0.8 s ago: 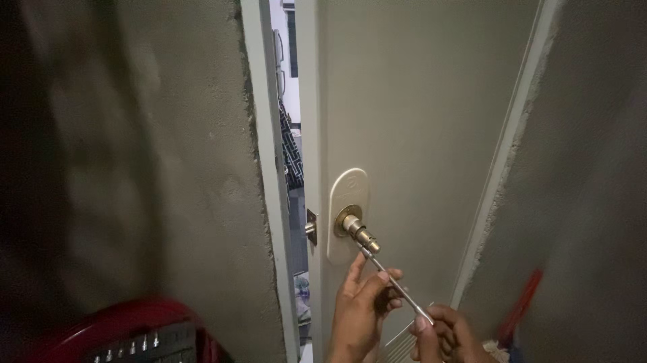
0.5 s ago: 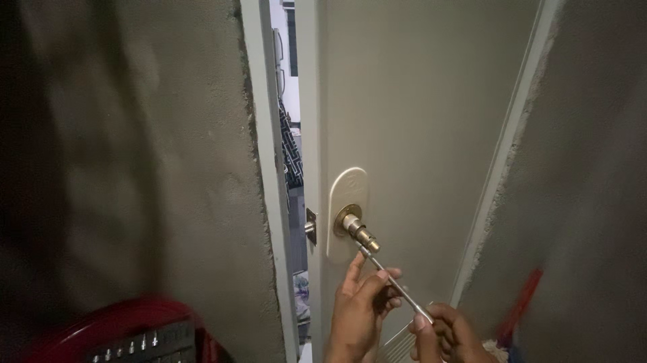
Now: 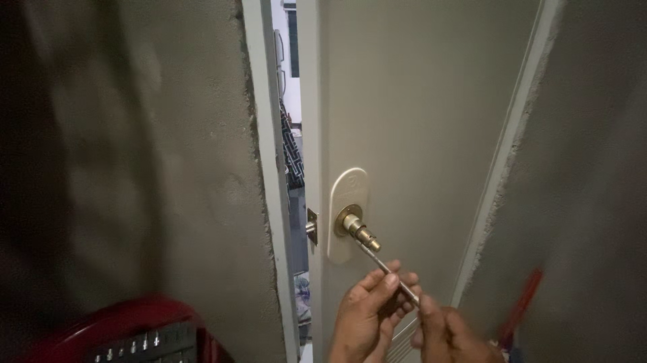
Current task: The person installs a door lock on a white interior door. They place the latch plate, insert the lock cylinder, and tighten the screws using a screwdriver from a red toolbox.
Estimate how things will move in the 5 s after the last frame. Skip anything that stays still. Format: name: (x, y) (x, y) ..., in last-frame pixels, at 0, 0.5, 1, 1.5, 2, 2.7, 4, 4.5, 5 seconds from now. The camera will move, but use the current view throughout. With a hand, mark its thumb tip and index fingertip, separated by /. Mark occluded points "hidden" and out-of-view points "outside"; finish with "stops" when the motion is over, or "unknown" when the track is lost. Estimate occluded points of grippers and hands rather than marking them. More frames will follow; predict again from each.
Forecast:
right hand: (427, 307)/(431, 309) (429, 312)/(429, 322) (427, 309)/(425, 318) (421, 313)/(424, 308) (413, 309)/(422, 305) (414, 305)/(425, 307) (421, 302)/(423, 322) (417, 308)/(425, 302) (414, 304)/(423, 315)

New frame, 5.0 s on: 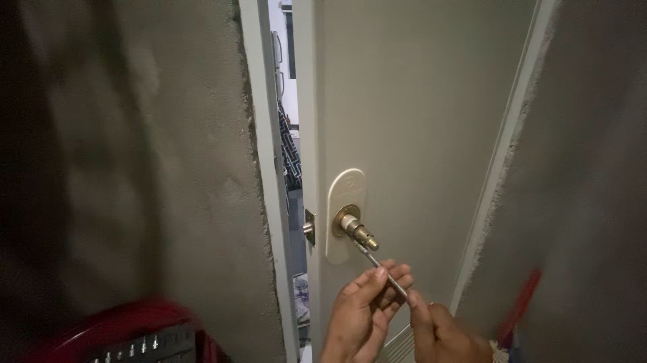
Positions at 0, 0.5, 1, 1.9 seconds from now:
right hand: (411, 304)/(420, 316) (406, 299)/(418, 299) (413, 298)/(418, 310) (406, 299)/(415, 289)

